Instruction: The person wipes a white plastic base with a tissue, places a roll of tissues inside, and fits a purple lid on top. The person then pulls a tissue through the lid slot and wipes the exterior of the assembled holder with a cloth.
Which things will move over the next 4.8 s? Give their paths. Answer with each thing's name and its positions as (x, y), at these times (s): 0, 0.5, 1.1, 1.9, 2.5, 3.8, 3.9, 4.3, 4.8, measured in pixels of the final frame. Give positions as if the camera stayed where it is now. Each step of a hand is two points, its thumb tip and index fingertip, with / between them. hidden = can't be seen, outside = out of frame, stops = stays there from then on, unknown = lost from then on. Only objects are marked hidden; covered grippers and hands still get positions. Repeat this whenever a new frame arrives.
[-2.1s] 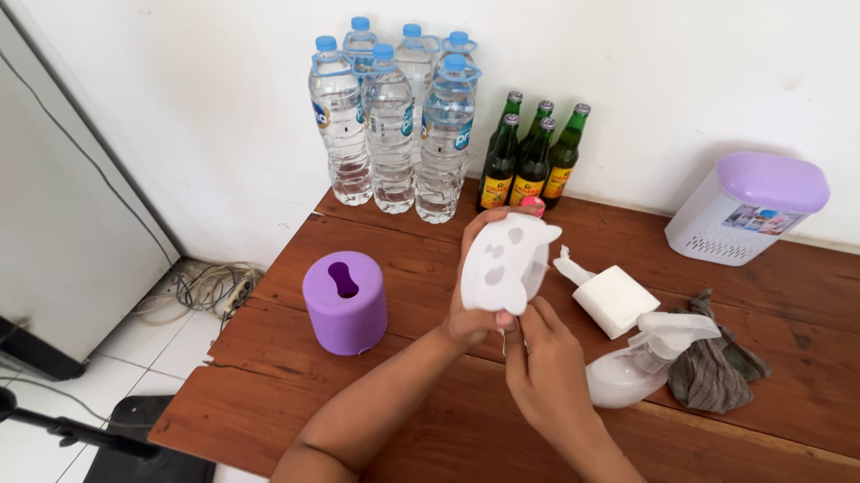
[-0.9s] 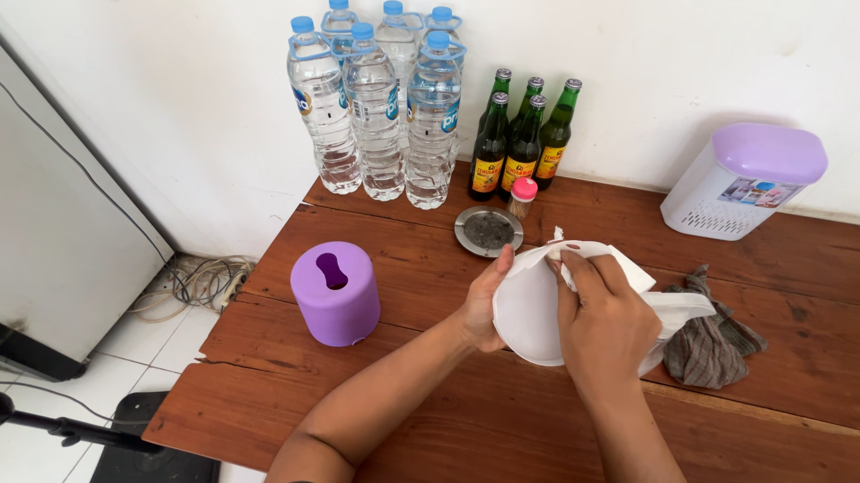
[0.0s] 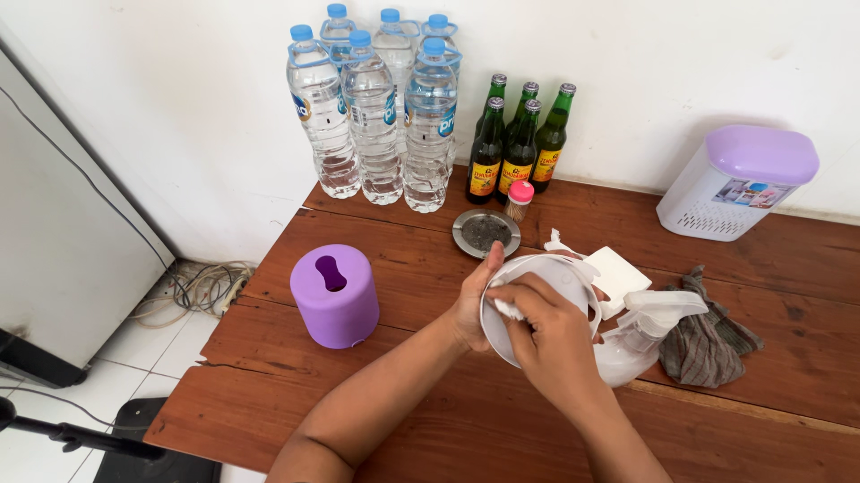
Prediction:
white plastic panda-face holder base: (540, 306) (533, 306) (534, 305) (530, 306) (530, 311) (528, 284) (529, 286) (526, 282) (534, 295)
small crumpled white tissue: (509, 307) (537, 286) (521, 296) (519, 290) (530, 285) (543, 278) (543, 278) (552, 284) hidden
left hand: (494, 239)/(563, 268) (479, 234)/(577, 254) (496, 244)/(560, 254) (501, 244)/(564, 263) (490, 239)/(562, 263) (505, 241)/(549, 229) (508, 242)/(548, 230) (494, 238)/(548, 229) (502, 246)/(564, 237)
right hand: (516, 317)/(495, 294) (544, 299)/(534, 266) (531, 306)/(510, 282) (536, 300)/(519, 276) (547, 310)/(529, 278) (552, 283)/(543, 251) (553, 285)/(546, 254) (529, 293)/(536, 279) (557, 261)/(564, 252)

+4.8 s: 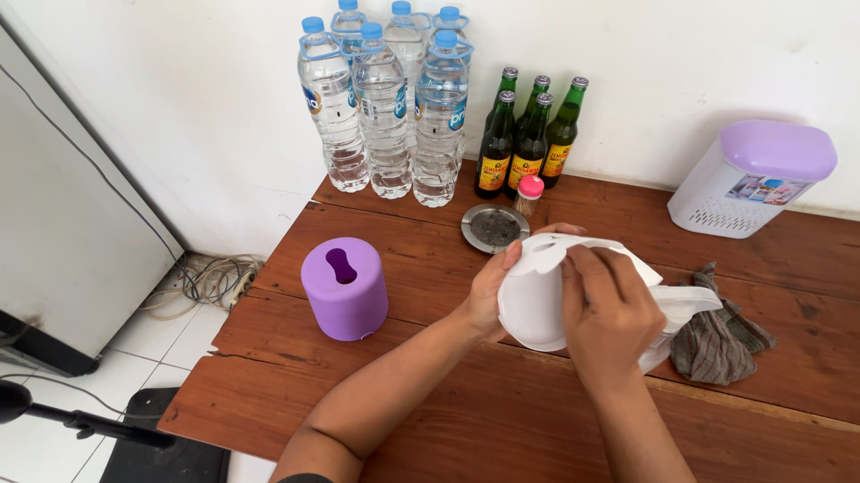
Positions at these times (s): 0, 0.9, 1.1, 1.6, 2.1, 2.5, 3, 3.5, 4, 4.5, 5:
white plastic panda-face holder base: (544, 290) (537, 293) (536, 285) (529, 267) (529, 268) (537, 286) (551, 292) (532, 280) (538, 287) (542, 296) (519, 254)
small crumpled white tissue: hidden hidden hidden (561, 250) hidden hidden hidden hidden hidden hidden (537, 280)
left hand: (513, 240)/(575, 231) (536, 237)/(574, 244) (530, 233)/(563, 236) (516, 224)/(549, 214) (501, 230)/(560, 214) (517, 232)/(586, 248) (505, 226)/(593, 263) (478, 215)/(570, 234) (484, 224)/(572, 246) (524, 237)/(585, 242) (483, 210)/(524, 193)
right hand: (568, 256)/(575, 247) (552, 267)/(547, 251) (557, 261)/(552, 248) (550, 263)/(550, 257) (519, 293)/(513, 283) (541, 295)/(530, 274) (513, 299)/(508, 284) (514, 339)/(500, 325) (507, 341)/(492, 327) (563, 270)/(563, 265) (545, 272)/(543, 263)

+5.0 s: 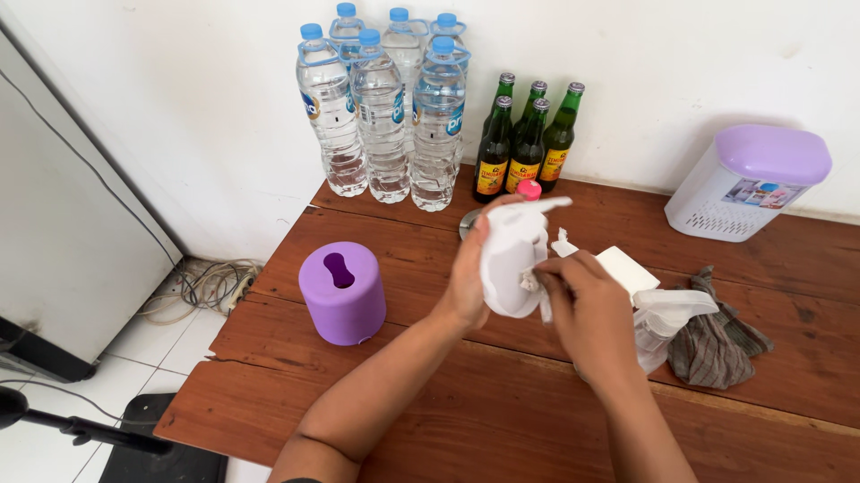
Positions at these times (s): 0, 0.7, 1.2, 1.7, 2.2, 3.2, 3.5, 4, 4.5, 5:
white plastic panda-face holder base: (516, 258) (439, 262) (391, 287) (406, 291) (405, 291) (432, 318) (432, 318) (430, 313) (443, 329) (454, 341)
small crumpled white tissue: (535, 284) (452, 277) (374, 340) (393, 349) (409, 291) hidden hidden hidden hidden hidden
left hand: (480, 214)/(521, 198) (405, 227)/(455, 201) (351, 271)/(414, 237) (366, 267)/(431, 249) (347, 266)/(406, 234) (421, 326)/(430, 268) (409, 308)/(429, 265) (399, 299)/(423, 263) (407, 291)/(463, 295) (430, 316)/(460, 283)
right hand: (543, 276)/(541, 267) (466, 276)/(472, 260) (402, 346)/(381, 337) (413, 351)/(402, 341) (428, 300)/(423, 287) (447, 297)/(444, 284) (449, 297)/(439, 276) (456, 291)/(446, 281) (422, 324)/(418, 318) (439, 325)/(432, 316)

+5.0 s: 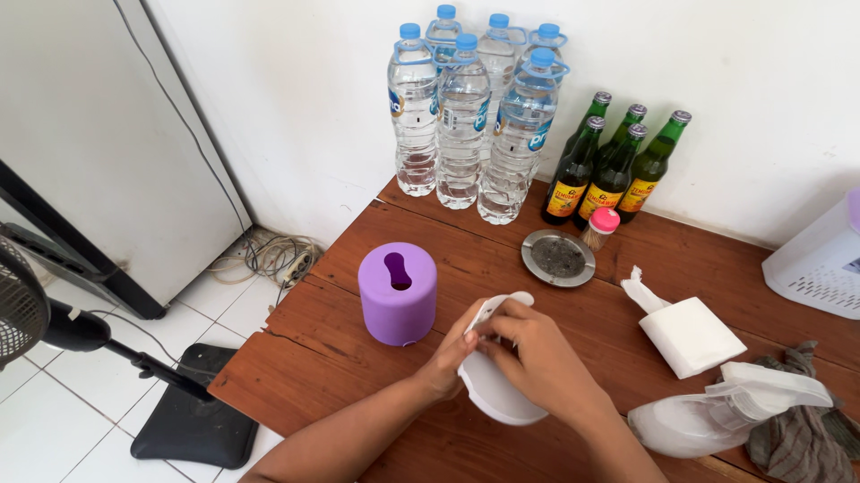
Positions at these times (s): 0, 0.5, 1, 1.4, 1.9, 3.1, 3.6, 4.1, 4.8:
white plastic panda-face holder base: (494, 365) (488, 363) (481, 358) (496, 356) (494, 368) (495, 365) (492, 359) (502, 338) (493, 344)
small crumpled white tissue: hidden (485, 322) (475, 322) (468, 361) (480, 315) (478, 335) hidden hidden hidden
left hand: (476, 335)/(510, 305) (458, 319)/(512, 292) (457, 333)/(496, 289) (453, 334)/(490, 280) (459, 338)/(502, 293) (443, 320)/(505, 293) (450, 349)/(495, 287) (449, 354)/(486, 285) (463, 355)/(487, 287)
right hand: (482, 346)/(478, 335) (487, 339)/(492, 333) (483, 337)/(481, 329) (470, 372)/(466, 358) (487, 326)/(484, 315) (484, 353)/(478, 341) (480, 349)/(471, 332) (469, 352)/(462, 337) (478, 329)/(471, 314)

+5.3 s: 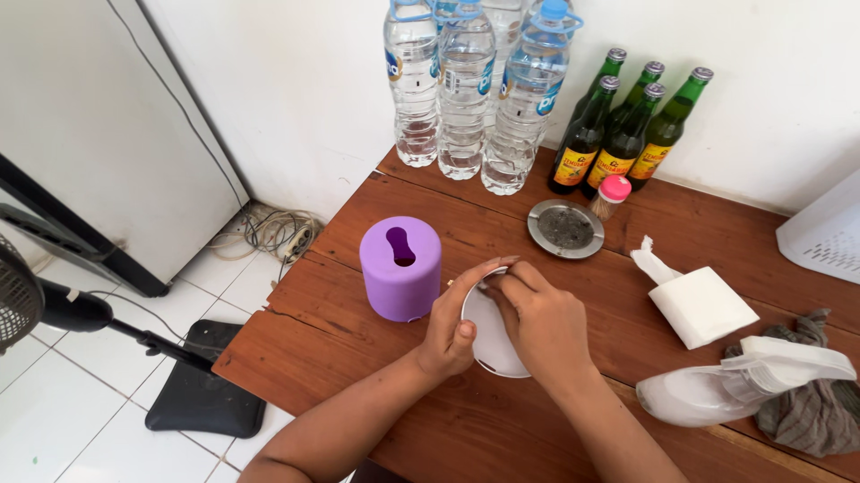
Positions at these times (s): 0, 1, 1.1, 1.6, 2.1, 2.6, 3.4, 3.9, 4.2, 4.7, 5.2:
white plastic panda-face holder base: (492, 327) (516, 305) (536, 314) (569, 288) (569, 275) (561, 273) (581, 307) (596, 312) (586, 311) (557, 258) (565, 265)
small crumpled white tissue: hidden hidden hidden (641, 278) (620, 261) (578, 268) (604, 265) (640, 259) (622, 257) (656, 258) (616, 251)
left hand: (469, 324)/(494, 263) (467, 258)/(509, 255) (487, 260)/(517, 270) (520, 224)/(528, 265) (550, 247)/(543, 271) (562, 243)/(590, 247) (583, 282)/(630, 263) (578, 289)/(578, 308) (579, 283)/(565, 304) (545, 221)/(572, 189) (559, 231)/(595, 204)
right hand: (495, 292)/(492, 281) (541, 340)/(539, 328) (579, 327)/(540, 304) (666, 269)/(645, 268) (625, 276)/(629, 264) (563, 281)/(580, 276) (599, 277)/(616, 284) (642, 256)/(654, 267) (619, 266)/(641, 283) (679, 251)/(679, 232) (618, 257)/(624, 226)

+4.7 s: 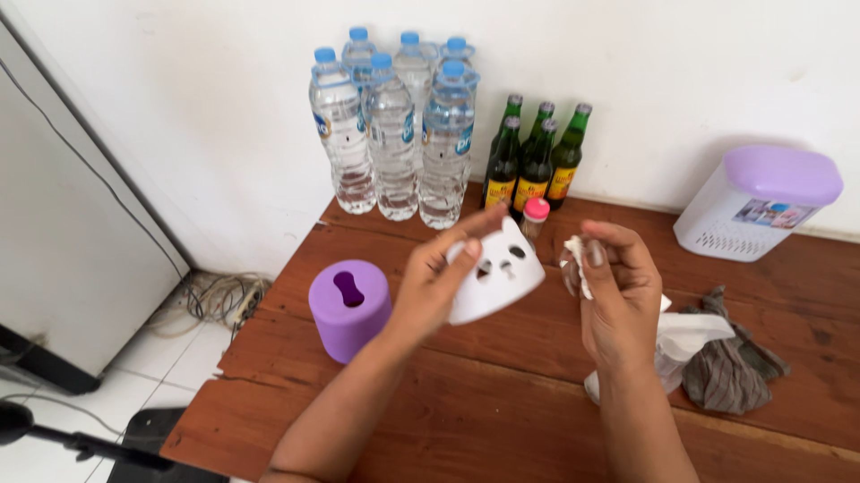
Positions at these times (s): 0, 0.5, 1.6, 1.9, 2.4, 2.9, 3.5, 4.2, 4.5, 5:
white plastic panda-face holder base: (494, 274) (503, 279) (495, 301) (513, 333) (519, 340) (503, 324) (493, 294) (490, 278) (494, 289) (505, 283)
small crumpled white tissue: (576, 260) (543, 259) (495, 304) (517, 273) (517, 292) (497, 313) (514, 285) (483, 313) (505, 284) (531, 275)
left hand: (478, 242)/(497, 212) (492, 249)/(519, 221) (466, 247)/(512, 266) (485, 259)/(534, 282) (536, 290)/(550, 278) (497, 258)/(516, 271) (500, 262)/(497, 250) (479, 236)/(485, 251) (486, 243)/(492, 257) (475, 264)/(535, 249)
right hand: (593, 251)/(590, 235) (546, 265)/(545, 237) (499, 309)/(501, 296) (516, 289)/(519, 272) (517, 295)/(523, 275) (502, 314)/(506, 300) (514, 292)/(519, 278) (489, 317)/(494, 313) (511, 287)/(516, 278) (541, 277)/(552, 276)

